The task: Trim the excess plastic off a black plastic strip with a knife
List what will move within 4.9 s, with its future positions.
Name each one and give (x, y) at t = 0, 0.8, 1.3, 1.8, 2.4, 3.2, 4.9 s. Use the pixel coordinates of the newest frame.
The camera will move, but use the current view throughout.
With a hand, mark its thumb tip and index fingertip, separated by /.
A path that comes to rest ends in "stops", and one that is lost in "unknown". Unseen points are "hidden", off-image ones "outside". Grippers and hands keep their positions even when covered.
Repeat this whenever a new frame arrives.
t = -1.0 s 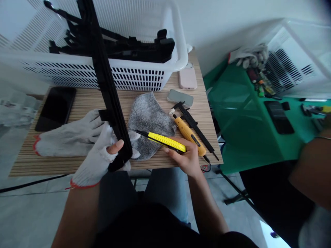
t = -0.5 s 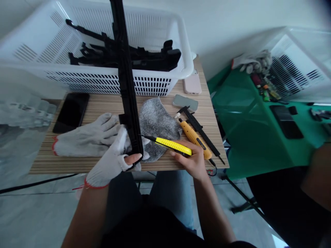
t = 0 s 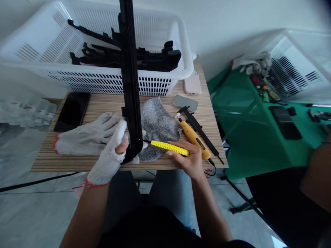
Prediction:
long black plastic strip: (130, 76) (129, 73) (130, 72) (131, 72) (131, 68) (130, 70) (128, 75)
left hand: (132, 137)/(131, 120) (139, 142)/(124, 118) (140, 144)/(135, 128) (143, 144)/(138, 128) (143, 144)/(137, 129) (140, 141)/(132, 137) (131, 138)/(125, 137)
right hand: (164, 151)/(164, 145) (166, 149)/(166, 144) (163, 155)/(163, 147) (164, 154)/(163, 146) (165, 152)/(164, 146) (168, 148)/(168, 145) (166, 152)/(168, 154)

